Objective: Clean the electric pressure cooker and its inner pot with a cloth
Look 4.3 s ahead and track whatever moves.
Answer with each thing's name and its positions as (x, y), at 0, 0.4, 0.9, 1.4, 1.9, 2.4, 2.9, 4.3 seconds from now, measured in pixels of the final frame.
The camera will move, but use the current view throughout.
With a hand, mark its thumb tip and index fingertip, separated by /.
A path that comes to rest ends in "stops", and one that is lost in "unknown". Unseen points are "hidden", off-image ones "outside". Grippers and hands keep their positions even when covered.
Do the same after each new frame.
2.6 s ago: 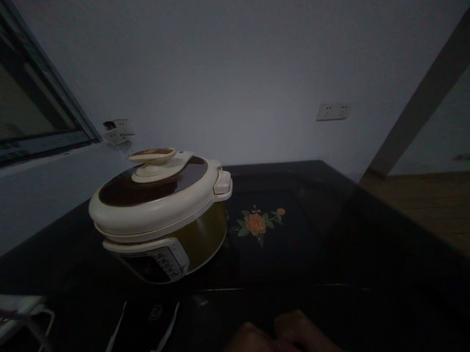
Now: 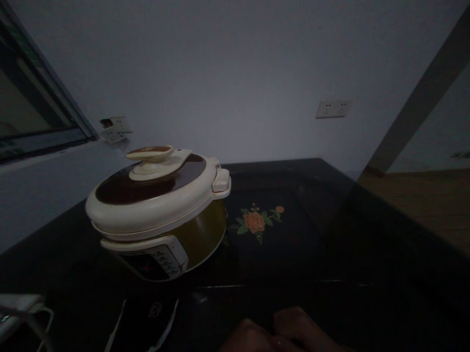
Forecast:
electric pressure cooker: (159, 216) (159, 216) (159, 216) (159, 216) (159, 216) (159, 216) (159, 216) (169, 220)
hinged pressure cooker lid: (152, 183) (152, 183) (152, 183) (152, 183) (152, 183) (152, 183) (152, 183) (162, 183)
right hand: (273, 344)/outside (275, 343)/outside (273, 343)/outside (275, 344)/outside (275, 346)/outside (272, 338)/outside (270, 306)/(283, 338) (215, 175)/(217, 189)

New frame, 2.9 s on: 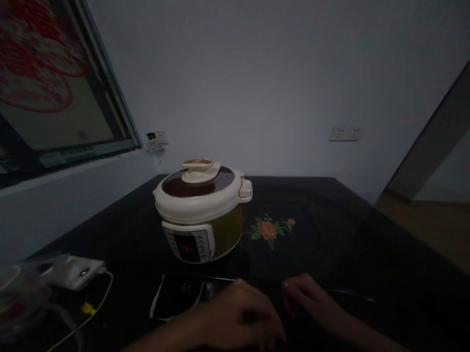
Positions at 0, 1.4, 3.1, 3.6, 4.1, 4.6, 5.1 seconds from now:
electric pressure cooker: (202, 214) (202, 216) (215, 220) (216, 221) (219, 220) (220, 215) (220, 214)
hinged pressure cooker lid: (198, 186) (199, 187) (221, 187) (222, 189) (225, 188) stops
right hand: (281, 283)/(290, 316) (240, 184)/(240, 196) (270, 179)/(267, 186) unknown

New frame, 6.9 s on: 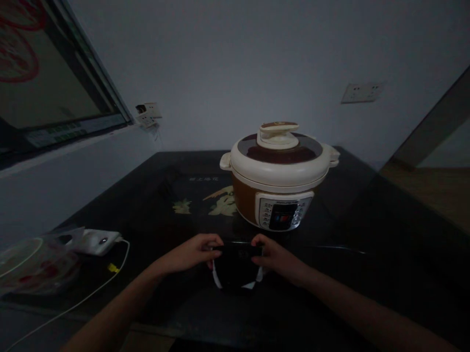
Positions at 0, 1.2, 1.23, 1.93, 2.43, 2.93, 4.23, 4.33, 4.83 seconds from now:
black cloth with white edges: (237, 266) (282, 283) (282, 284) (279, 270) hidden hidden (283, 272) stops
hinged pressure cooker lid: (280, 153) (280, 153) (280, 153) (280, 153) (280, 153) (276, 159) (272, 161) stops
left hand: (225, 254)/(221, 253) (267, 299)/(268, 288) (267, 301)/(268, 289) (269, 293)/(263, 287) (225, 155)/(224, 155) (226, 162)/(226, 156) stops
right hand: (249, 260)/(252, 250) (296, 306)/(284, 278) (294, 307)/(283, 278) unknown

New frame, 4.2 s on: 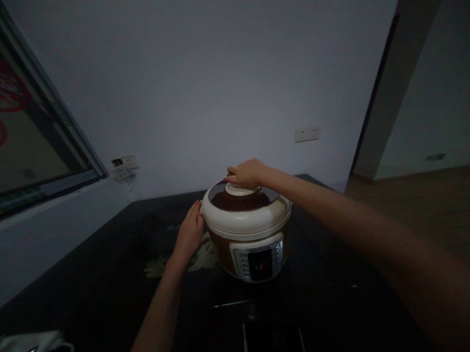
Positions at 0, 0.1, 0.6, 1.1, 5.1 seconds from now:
hinged pressure cooker lid: (245, 202) (244, 200) (242, 201) hidden (338, 143)
left hand: (200, 211)/(203, 202) (199, 211)/(202, 202) (199, 211)/(202, 202) (199, 211)/(203, 202) (207, 198)/(209, 200)

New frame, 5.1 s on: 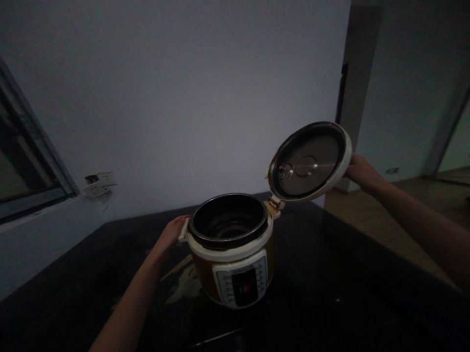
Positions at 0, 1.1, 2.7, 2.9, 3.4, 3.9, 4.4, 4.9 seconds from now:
inner pot: (229, 221) (229, 218) (226, 182) (223, 176) (158, 212) outside outside outside
left hand: (190, 217)/(193, 219) (201, 213)/(197, 211) (184, 164)/(183, 161) (175, 158)/(170, 153) (42, 173)/(55, 161) outside/(10, 335) outside/(78, 331) outside/(90, 328)
right hand: (331, 156)/(326, 157) (254, 206)/(256, 199) (263, 155)/(262, 151) (265, 151)/(264, 147) (235, 162)/(233, 160) (202, 295)/(196, 273) (202, 320)/(201, 296) (204, 318)/(203, 299)

